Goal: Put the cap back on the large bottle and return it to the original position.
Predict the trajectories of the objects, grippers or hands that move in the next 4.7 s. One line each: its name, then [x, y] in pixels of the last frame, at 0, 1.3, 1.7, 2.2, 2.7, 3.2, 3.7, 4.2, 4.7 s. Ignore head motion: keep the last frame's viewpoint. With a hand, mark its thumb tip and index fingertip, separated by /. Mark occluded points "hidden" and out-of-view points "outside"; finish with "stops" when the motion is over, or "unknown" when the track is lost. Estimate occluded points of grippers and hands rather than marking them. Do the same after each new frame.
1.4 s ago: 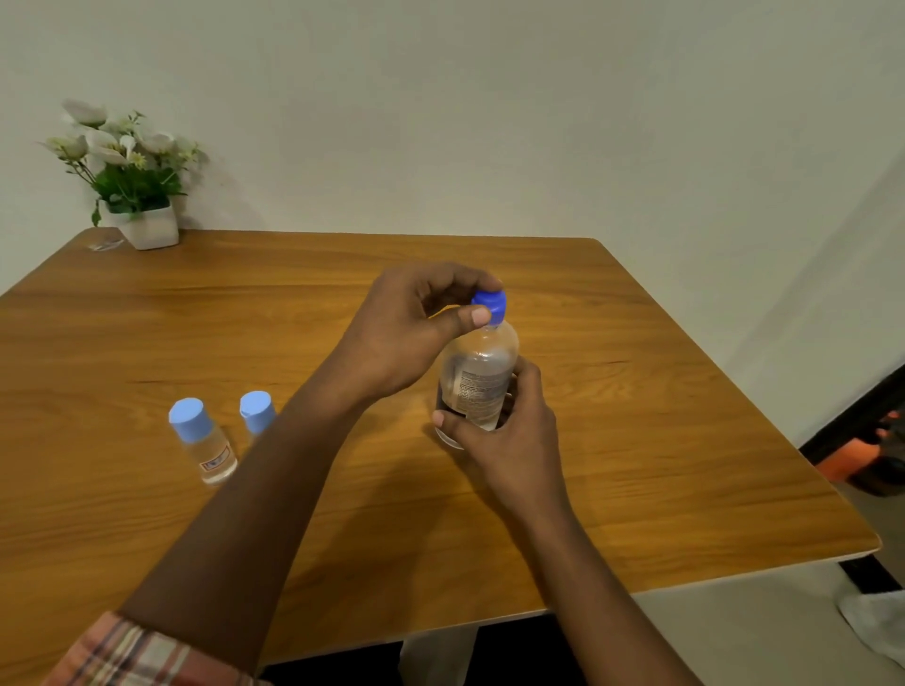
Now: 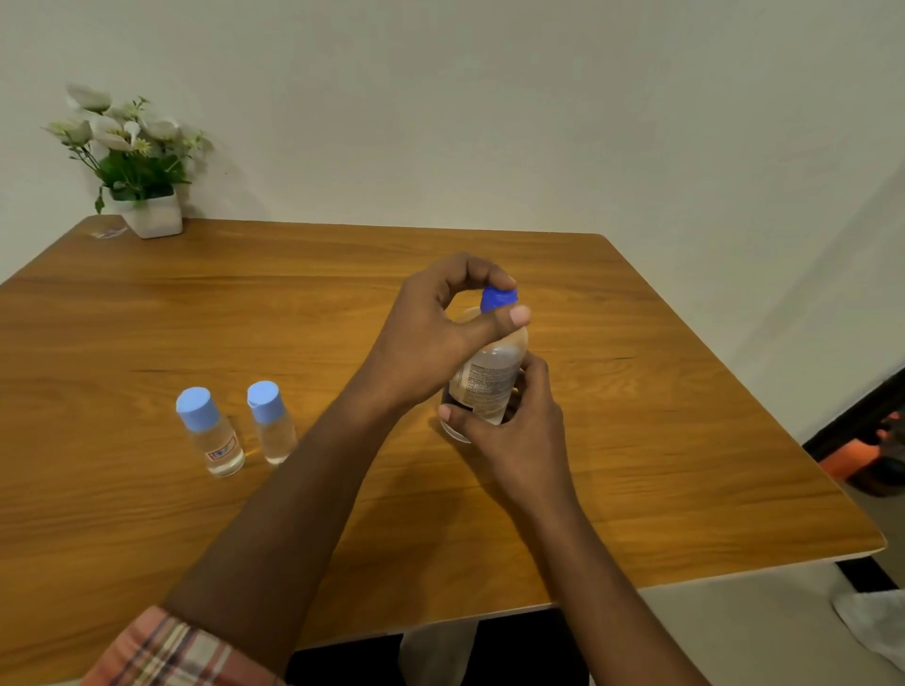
large clear plastic bottle: [486, 375] [485, 375] [485, 376] [483, 372] [484, 369] [483, 367] [428, 318] [317, 239] [241, 202]
dark blue bottle cap: [499, 298] [498, 298] [498, 299] [496, 297] [498, 296] [497, 295] [433, 242] [313, 158] [229, 138]
left hand: [524, 307]/[512, 286] [507, 306]/[511, 281] [490, 301]/[507, 286] [464, 353]/[461, 271] [458, 421]/[455, 354] [464, 421]/[458, 357] [409, 367]/[395, 351] [297, 275]/[288, 269] [225, 230]/[229, 208]
right hand: [440, 408]/[496, 350] [441, 409]/[496, 351] [441, 411]/[495, 352] [441, 413]/[491, 349] [474, 426]/[510, 350] [458, 429]/[490, 364] [403, 373]/[434, 318] [303, 285]/[337, 240] [230, 237]/[262, 207]

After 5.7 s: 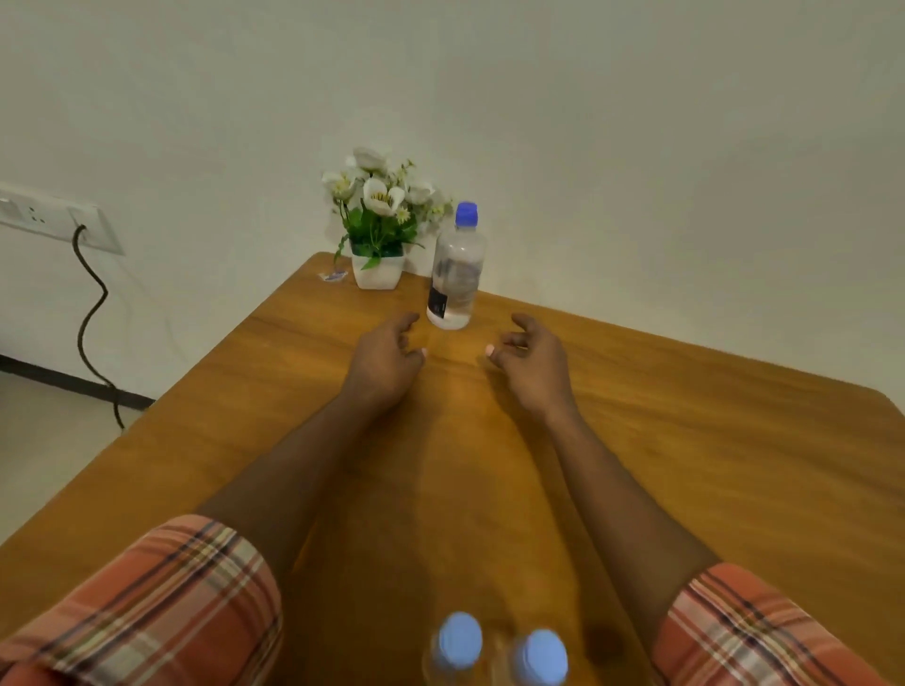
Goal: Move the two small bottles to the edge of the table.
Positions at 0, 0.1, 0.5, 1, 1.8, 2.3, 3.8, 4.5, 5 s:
small bottle with light blue cap: [532, 673] [532, 673] [532, 673] [522, 680] [844, 623] [849, 460] [815, 385] stops
small labeled bottle with light blue cap: [452, 658] [452, 658] [452, 658] [452, 658] [452, 658] [452, 658] [452, 658] [447, 657] [617, 589]
left hand: [424, 347]/[415, 306] [423, 367]/[416, 326] [419, 491]/[422, 445] outside/[363, 660] [735, 606]/[731, 550] [749, 445]/[735, 419] [740, 656]/[730, 608] outside [532, 665]/[524, 593]
right hand: [487, 346]/[516, 312] [503, 373]/[526, 342] [546, 549]/[552, 500] outside/[533, 622] [800, 632]/[826, 602] [824, 466]/[846, 450] [755, 573]/[773, 540] outside/[465, 633] [592, 613]/[607, 592]

